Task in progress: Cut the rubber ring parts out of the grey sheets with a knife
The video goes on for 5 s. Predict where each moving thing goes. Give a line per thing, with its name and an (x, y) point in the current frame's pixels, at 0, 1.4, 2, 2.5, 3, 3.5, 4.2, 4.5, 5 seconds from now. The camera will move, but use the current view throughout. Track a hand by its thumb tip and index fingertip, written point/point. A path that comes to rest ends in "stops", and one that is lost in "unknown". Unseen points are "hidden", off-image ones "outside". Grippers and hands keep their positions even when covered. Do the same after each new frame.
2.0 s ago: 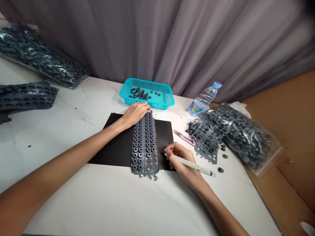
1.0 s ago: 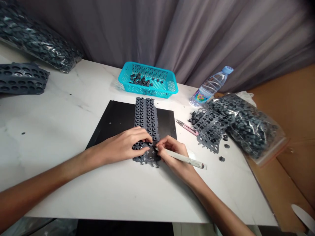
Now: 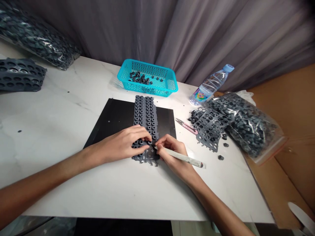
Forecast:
white craft knife: (180, 156) (178, 162) (192, 156) (181, 155) (180, 156) (180, 157) (178, 164) (181, 156) (183, 155)
left hand: (148, 146)/(151, 143) (150, 136)/(150, 140) (150, 142)/(152, 143) (150, 143)/(152, 144) (150, 143)/(152, 143) (150, 143)/(154, 143) (150, 141)/(153, 146) (152, 138)/(153, 142) (151, 142)/(154, 143)
right hand: (158, 147)/(158, 148) (157, 147)/(158, 150) (165, 143)/(166, 145) (159, 147)/(159, 147) (158, 147)/(158, 148) (158, 147)/(158, 148) (157, 149)/(160, 153) (158, 147)/(160, 150) (159, 147)/(159, 147)

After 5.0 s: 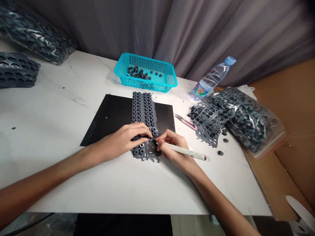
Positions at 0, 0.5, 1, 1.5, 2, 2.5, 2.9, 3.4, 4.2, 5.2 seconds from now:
white craft knife: (182, 150) (181, 150) (180, 151) (183, 150) (191, 144) (189, 144) (188, 144) (188, 144) (185, 155) (191, 156)
small rubber ring: hidden hidden hidden (147, 129) (148, 138) (151, 137) (152, 137) (153, 137) (154, 136) (156, 138)
left hand: (149, 138)/(152, 139) (150, 139)/(152, 140) (150, 140)/(152, 143) (147, 124)/(147, 124) (150, 133)/(157, 136) (150, 137)/(158, 134) (151, 138)/(158, 135) (153, 137)/(158, 136) (155, 141)/(153, 135) (154, 141)/(157, 135)
right hand: (158, 143)/(158, 143) (158, 142)/(158, 143) (158, 143)/(160, 146) (159, 142)/(160, 142) (166, 131)/(166, 134) (166, 130)/(166, 134) (165, 131)/(165, 134) (165, 130)/(165, 134) (156, 140)/(158, 140) (161, 139)/(159, 142)

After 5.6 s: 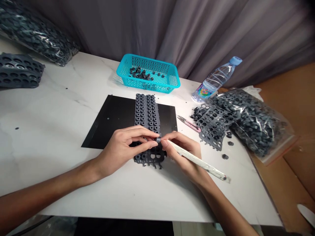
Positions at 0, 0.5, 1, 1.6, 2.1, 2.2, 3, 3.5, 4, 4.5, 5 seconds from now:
white craft knife: (195, 160) (195, 157) (191, 153) (188, 148) (189, 149) (188, 149) (188, 151) (187, 152) (188, 157) (192, 154) (186, 154)
left hand: (156, 145)/(159, 137) (155, 140)/(160, 136) (151, 74)/(157, 71) (156, 139)/(160, 138) (156, 139)/(160, 137) (156, 140)/(160, 137) (156, 139)/(159, 138) (158, 140)/(160, 138) (153, 121)/(154, 123) (152, 118)/(153, 122) (152, 141)/(152, 142)
right hand: (163, 141)/(161, 145) (171, 133)/(167, 136) (171, 133)/(170, 133) (167, 142)/(166, 142) (167, 143)/(165, 143) (166, 142)/(165, 143) (165, 141)/(164, 144) (165, 142)/(165, 145) (164, 144)/(165, 148) (166, 143)/(166, 143) (162, 145)/(162, 146)

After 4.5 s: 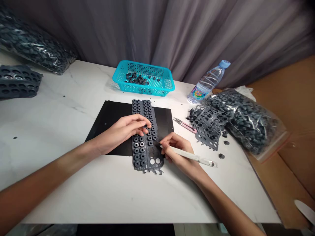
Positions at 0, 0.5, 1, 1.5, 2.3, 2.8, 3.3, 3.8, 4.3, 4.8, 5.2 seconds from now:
white craft knife: (188, 155) (182, 155) (181, 155) (182, 157) (187, 156) (195, 149) (192, 148) (191, 148) (190, 149) (188, 151) (186, 151)
pair of small rubber rings: hidden hidden hidden hidden (136, 112) (146, 132) (142, 135) (147, 135) hidden hidden hidden
left hand: (148, 122)/(149, 126) (149, 144)/(149, 145) (151, 146)/(154, 145) (152, 147)/(154, 144) (140, 110)/(137, 112) (147, 127)/(153, 129) (150, 125)/(149, 133) (146, 117)/(157, 131) (149, 76)/(153, 73) (156, 134)/(158, 134) (154, 143)/(159, 141)
right hand: (163, 146)/(162, 145) (159, 148)/(159, 149) (158, 147)/(158, 149) (158, 147)/(158, 150) (160, 146)/(161, 148) (170, 135)/(170, 137) (168, 135)/(168, 137) (168, 136)/(168, 138) (167, 136)/(167, 139) (165, 145)/(165, 146) (163, 144)/(163, 146)

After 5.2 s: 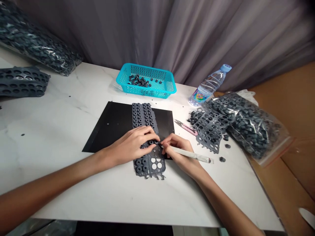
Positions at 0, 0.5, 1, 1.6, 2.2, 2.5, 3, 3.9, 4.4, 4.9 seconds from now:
white craft knife: (186, 153) (185, 154) (184, 157) (184, 158) (188, 153) (182, 155) (181, 155) (180, 161) (186, 155) (182, 154)
left hand: (155, 145)/(159, 142) (155, 144)/(159, 142) (152, 143)/(156, 146) (142, 112)/(142, 114) (150, 129)/(144, 134) (149, 144)/(153, 141) (151, 145)/(153, 144) (148, 144)/(151, 150) (152, 140)/(154, 141) (152, 143)/(155, 143)
right hand: (164, 145)/(163, 147) (163, 145)/(163, 147) (163, 146)/(165, 150) (163, 145)/(164, 149) (164, 145)/(165, 146) (160, 148)/(160, 147) (158, 146)/(158, 147) (158, 148)/(161, 153) (161, 144)/(162, 146) (159, 146)/(159, 147)

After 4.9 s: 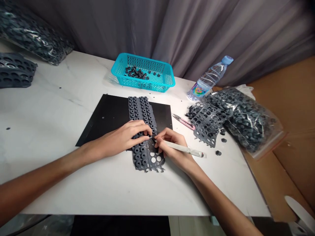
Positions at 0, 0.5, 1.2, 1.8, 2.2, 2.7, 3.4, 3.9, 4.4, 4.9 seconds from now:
white craft knife: (180, 147) (180, 149) (185, 148) (182, 148) (178, 144) (176, 142) (175, 142) (176, 142) (175, 143) (183, 142)
small rubber ring: hidden hidden hidden hidden hidden hidden hidden hidden (150, 135) (139, 114)
left hand: (150, 137)/(152, 137) (146, 137)/(152, 137) (152, 135)/(152, 136) (149, 140)/(151, 138) (145, 134)/(148, 134) (147, 134)/(148, 134) (149, 136)/(148, 134) (149, 136)/(148, 134) (148, 136)/(148, 136) (140, 108)/(140, 112)
right hand: (157, 141)/(157, 141) (157, 141)/(157, 143) (160, 136)/(160, 140) (161, 142)/(159, 143) (156, 134)/(155, 136) (153, 135)/(155, 137) (153, 136)/(154, 138) (153, 135)/(153, 136) (153, 136)/(154, 138) (160, 130)/(159, 133)

